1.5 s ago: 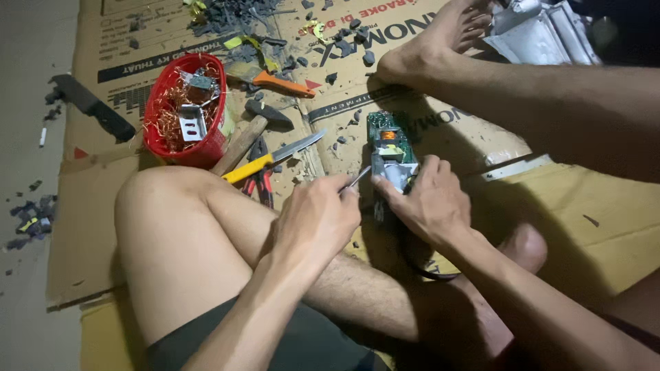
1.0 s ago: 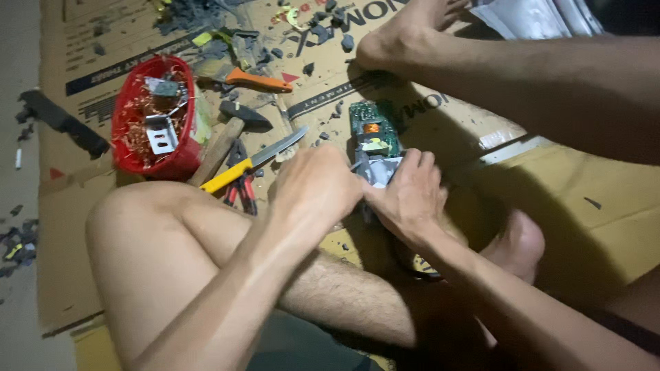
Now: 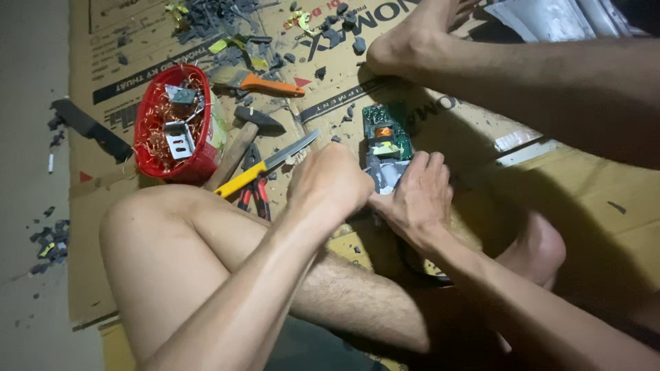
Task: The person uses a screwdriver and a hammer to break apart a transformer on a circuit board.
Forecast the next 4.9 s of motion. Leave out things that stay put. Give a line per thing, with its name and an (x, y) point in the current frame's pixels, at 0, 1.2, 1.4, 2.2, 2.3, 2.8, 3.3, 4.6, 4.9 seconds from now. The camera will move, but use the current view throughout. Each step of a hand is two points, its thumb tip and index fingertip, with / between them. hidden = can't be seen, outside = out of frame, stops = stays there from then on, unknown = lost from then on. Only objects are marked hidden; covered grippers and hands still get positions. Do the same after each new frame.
small screwdriver: (367, 170) (372, 170) (373, 169) (358, 178) (361, 173) (365, 176) (369, 179) (337, 178) (332, 179)
left hand: (366, 196)/(357, 195) (367, 194)/(364, 181) (371, 201)/(371, 184) (356, 198)/(363, 188) (356, 194)/(364, 185) (363, 202)/(363, 185) (371, 196)/(367, 181) (333, 190)/(345, 189) (329, 193)/(341, 191)
right hand: (362, 197)/(414, 169) (392, 198)/(415, 170) (369, 197)/(415, 168) (362, 193)/(415, 167) (362, 193)/(414, 167) (379, 202)/(414, 168) (371, 195)/(418, 161) (370, 151)/(390, 159) (370, 160)/(384, 167)

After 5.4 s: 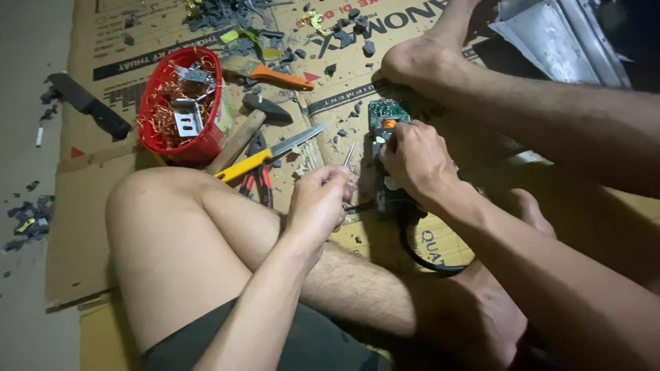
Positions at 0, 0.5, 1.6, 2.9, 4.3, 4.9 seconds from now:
small screwdriver: (345, 164) (366, 171) hidden (378, 157) (377, 160) (372, 169)
left hand: (341, 174)/(351, 176) (369, 185)/(371, 176) (368, 161)/(365, 166) (373, 170)/(370, 181) (373, 179)/(371, 176) (372, 180)/(367, 177)
right hand: (386, 150)/(393, 157) (385, 181)/(422, 163) (377, 178)/(419, 164) (377, 179)/(415, 162) stops

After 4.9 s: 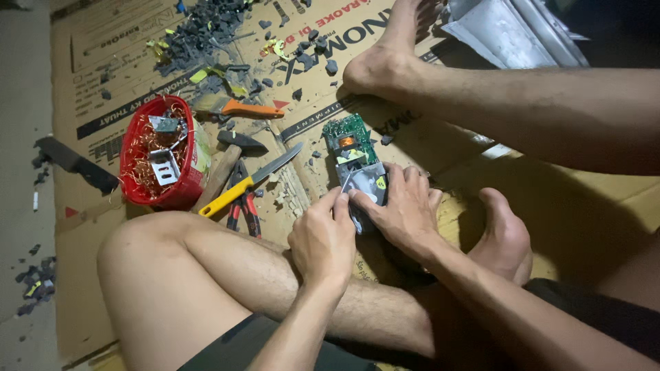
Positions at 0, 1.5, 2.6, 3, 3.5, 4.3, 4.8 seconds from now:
small screwdriver: (342, 190) (328, 187) (293, 190) (281, 192) (280, 187) (291, 185) (300, 183)
green circuit board with transformer and black cord: (358, 172) (359, 171) (356, 169) (346, 165) (329, 178) (333, 175) (367, 174)
left hand: (343, 202)/(341, 197) (328, 197)/(332, 187) (267, 193)/(280, 197) (277, 187)/(290, 182) (277, 189)/(289, 183) (296, 195)/(302, 191) (304, 196)/(310, 192)
right hand: (350, 195)/(385, 172) (360, 177)/(385, 171) (147, 175)/(143, 146) (328, 182)/(357, 142) (335, 212)/(346, 168) (343, 192)/(343, 173) (358, 193)/(378, 170)

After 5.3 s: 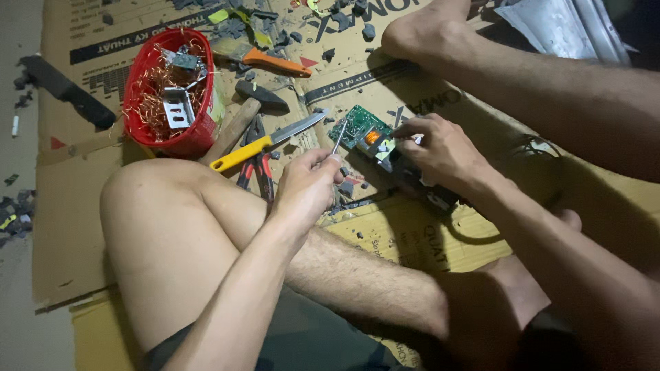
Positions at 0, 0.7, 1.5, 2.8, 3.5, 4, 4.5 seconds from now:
small screwdriver: (333, 151) (336, 151) (340, 148) hidden (344, 174) (355, 165) (365, 140)
left hand: (338, 164)/(336, 163) (339, 164)/(335, 163) (338, 161)/(340, 160) (405, 146)/(401, 156) (341, 183)/(345, 177) (344, 165)/(345, 165) (351, 151)/(351, 156)
right hand: (404, 148)/(398, 142) (401, 154)/(405, 153) (381, 204)/(417, 173) (400, 183)/(385, 184) (423, 173)/(447, 153) (402, 188)/(423, 205) (410, 164)/(419, 174)

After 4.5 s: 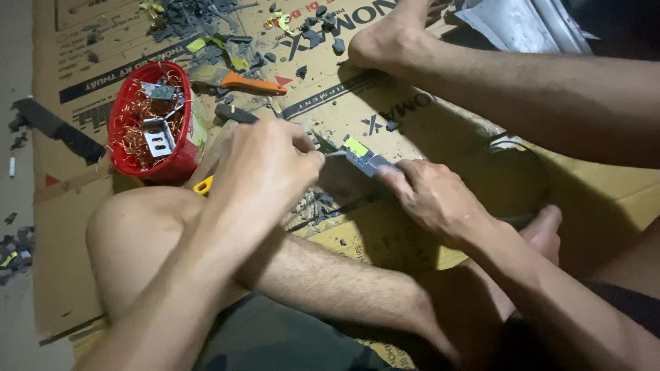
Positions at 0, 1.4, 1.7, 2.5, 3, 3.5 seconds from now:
small screwdriver: (327, 155) (336, 154) (334, 160) (331, 176) stops
green circuit board with transformer and black cord: (376, 168) (371, 177) (368, 182) (377, 172) (371, 171) (371, 174)
left hand: (313, 167)/(316, 170) (317, 164)/(313, 163) (325, 166)/(323, 167) (325, 185)/(327, 185) (327, 160)/(327, 161) (338, 191)/(341, 189)
right hand: (378, 172)/(393, 179) (378, 211)/(398, 195) (376, 217)/(395, 202) (377, 201)/(399, 189) stops

